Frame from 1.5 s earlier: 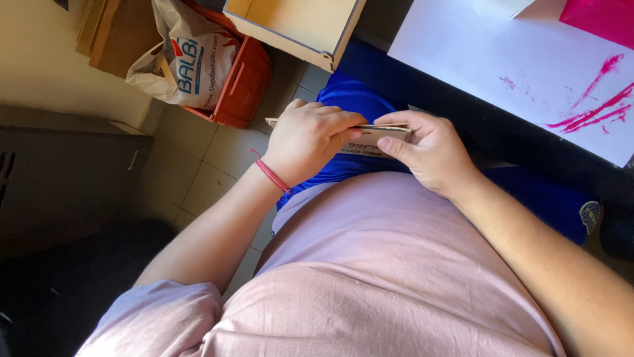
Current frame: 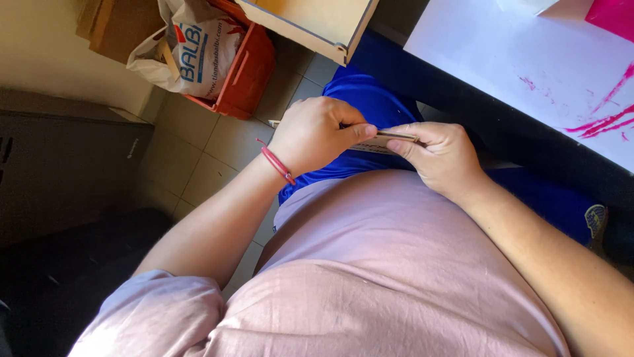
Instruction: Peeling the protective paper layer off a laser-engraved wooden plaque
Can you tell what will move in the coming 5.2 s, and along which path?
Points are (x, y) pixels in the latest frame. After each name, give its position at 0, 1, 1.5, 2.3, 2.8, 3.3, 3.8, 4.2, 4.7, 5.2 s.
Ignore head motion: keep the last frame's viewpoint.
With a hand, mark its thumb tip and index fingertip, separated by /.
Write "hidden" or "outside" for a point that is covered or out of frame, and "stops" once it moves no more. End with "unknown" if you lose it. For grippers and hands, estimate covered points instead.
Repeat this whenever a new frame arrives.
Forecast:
engraved wooden plaque: (365, 142) (351, 143) (351, 141) (346, 142) (358, 133) (410, 156) (413, 169) (407, 152) (428, 153) (417, 129)
long thin wooden strip: hidden hidden hidden (352, 106) (626, 39) outside outside outside outside outside
left hand: (374, 129)/(370, 137) (341, 129)/(339, 133) (341, 124)/(341, 128) (329, 146)/(319, 81) (314, 131)/(309, 129) (339, 133)/(331, 129) (348, 135)/(340, 135) (337, 129)/(325, 131) (363, 160)/(348, 158) (341, 130)/(334, 129)
right hand: (386, 140)/(382, 130) (375, 146)/(373, 133) (372, 125)/(373, 135) (393, 111)/(388, 119) (539, 106)/(565, 70) (578, 140)/(545, 153) (602, 143)/(544, 161) (569, 139)/(529, 143) (610, 123)/(579, 152) outside

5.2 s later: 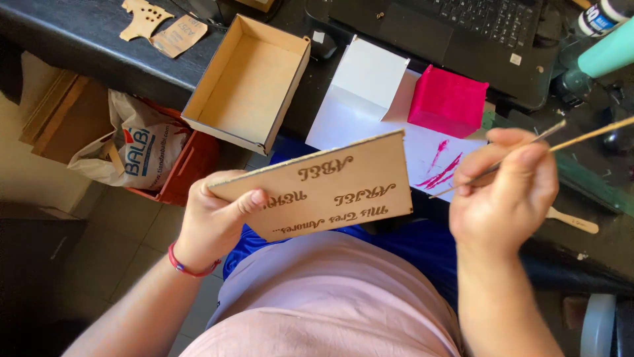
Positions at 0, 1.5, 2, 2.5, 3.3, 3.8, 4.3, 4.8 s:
engraved wooden plaque: (319, 188) hidden hidden hidden (363, 203) (333, 207) (260, 198) (279, 205)
yellow utility knife: hidden hidden outside outside outside outside (607, 231) (530, 228)
right hand: (532, 149)/(492, 142) outside outside outside (419, 249)/(399, 269) (377, 260)/(374, 270) outside (602, 209)/(611, 207)

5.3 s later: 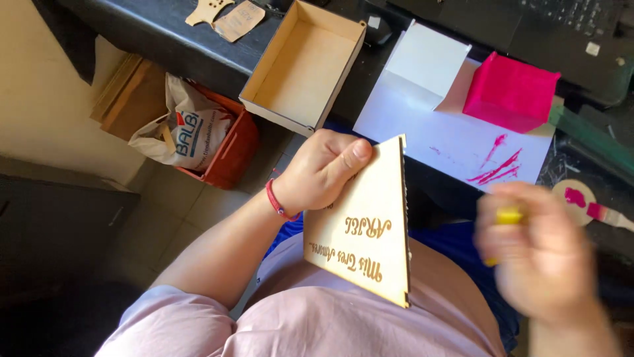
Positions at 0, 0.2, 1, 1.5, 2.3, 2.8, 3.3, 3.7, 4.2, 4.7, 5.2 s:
engraved wooden plaque: (362, 220) (357, 223) (270, 186) (171, 177) (172, 188) (191, 193) (186, 197) (186, 203) (173, 223) (177, 223) (170, 219)
yellow utility knife: (505, 223) (439, 183) (318, 150) (200, 155) (205, 159) (191, 177) (188, 157) (168, 115) (156, 148) (175, 153) (153, 149)
left hand: (370, 145)/(346, 177) (367, 150)/(338, 178) (252, 121)/(246, 159) (126, 121)/(160, 162) (125, 139)/(170, 171) (152, 141)/(184, 177) (148, 143)/(177, 180) (151, 149)/(181, 183) (149, 168)/(160, 190) (158, 170)/(156, 191) (150, 166)/(149, 189)
right hand: (511, 228)/(513, 191) (435, 191)/(432, 171) (315, 157)/(312, 138) (198, 166)/(204, 151) (205, 161)/(213, 154) (192, 184)/(200, 187) (184, 158)/(192, 158) (161, 108)/(170, 113) (150, 187)/(180, 155) (162, 188)/(203, 166) (142, 186)/(183, 157)

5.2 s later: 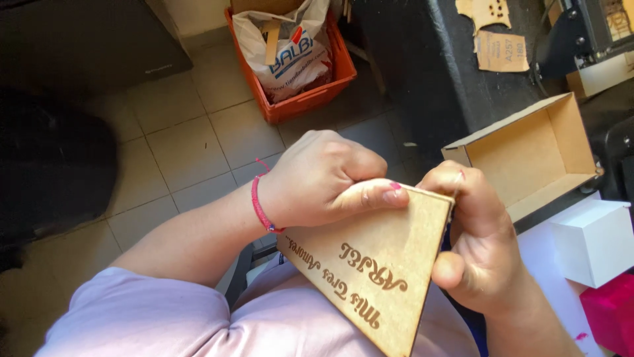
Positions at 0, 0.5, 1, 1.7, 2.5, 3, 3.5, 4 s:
engraved wooden plaque: (371, 260) (375, 258) (394, 250) (383, 211) (395, 203) (404, 170) (394, 249) (400, 264)
yellow utility knife: (454, 210) (453, 219) (472, 184) (438, 226) (481, 218) (514, 248) (490, 223) (459, 165)
left hand: (401, 194)/(343, 185) (405, 189)/(349, 185) (412, 173)/(370, 185) (389, 123)/(364, 162) (423, 183)/(359, 163) (356, 92)/(352, 88) (416, 178)/(396, 152) (432, 211)/(408, 177)
right hand: (451, 273)/(424, 201) (454, 270)/(412, 211) (466, 195)/(460, 186) (442, 227)/(433, 227) (445, 229)/(440, 175) (474, 220)/(472, 208) (512, 215)/(463, 188) (459, 181)/(446, 156)

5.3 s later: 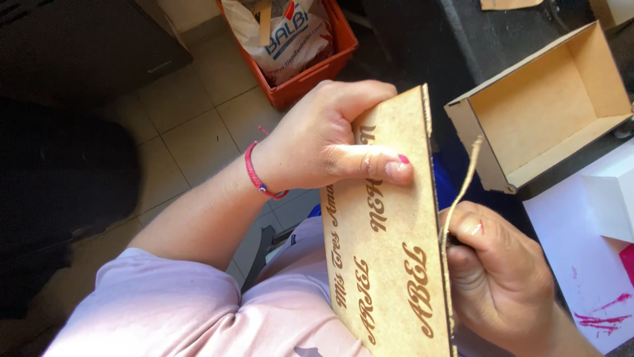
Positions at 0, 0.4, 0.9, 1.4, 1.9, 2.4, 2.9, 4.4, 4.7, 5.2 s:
engraved wooden plaque: (386, 228) (387, 228) (384, 225) (374, 225) (360, 215) (355, 112) (422, 177) (440, 200) (503, 111) (435, 162)
yellow utility knife: (449, 240) (448, 276) (446, 326) (449, 341) (506, 312) (551, 257) (533, 189) (594, 164) (601, 181) (561, 226)
curled thin wood shaving: (461, 196) (457, 256) (500, 244) hidden hidden hidden hidden hidden hidden hidden
left hand: (414, 175)/(371, 142) (414, 170)/(376, 143) (401, 163)/(377, 135) (383, 155)/(358, 134) (349, 129)/(331, 121) (354, 60)/(282, 38) (448, 160)/(387, 86) (467, 107)/(400, 68) (509, 134)/outside (447, 148)/(428, 105)
right hand: (450, 258)/(436, 233) (461, 285)/(442, 270) (470, 313)/(451, 310) (464, 351)/(443, 322) (512, 321)/(481, 300) (543, 265)/(521, 214) (545, 187)/(526, 168) (568, 168)/(524, 96) (513, 154)/(541, 164) (588, 237)/(547, 190)

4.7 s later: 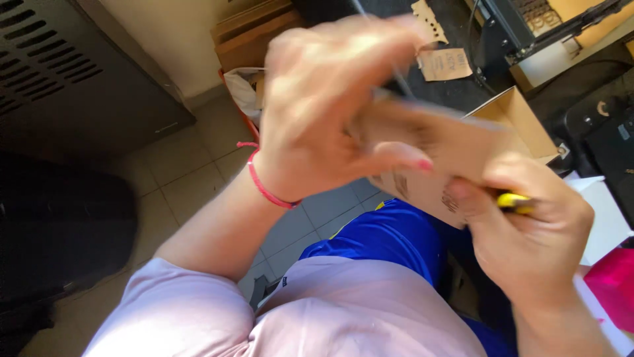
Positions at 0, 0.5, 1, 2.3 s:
engraved wooden plaque: (431, 154) (396, 195) (401, 234) (359, 178)
yellow utility knife: (515, 202) (499, 241) (447, 193) (473, 224)
left hand: (424, 167)/(400, 53) (400, 182)/(386, 152) (403, 218)/(393, 185) (387, 171)/(345, 143)
right hand: (452, 186)/(474, 192) (514, 246)/(487, 214) (461, 205)/(440, 193) (433, 220)/(435, 203)

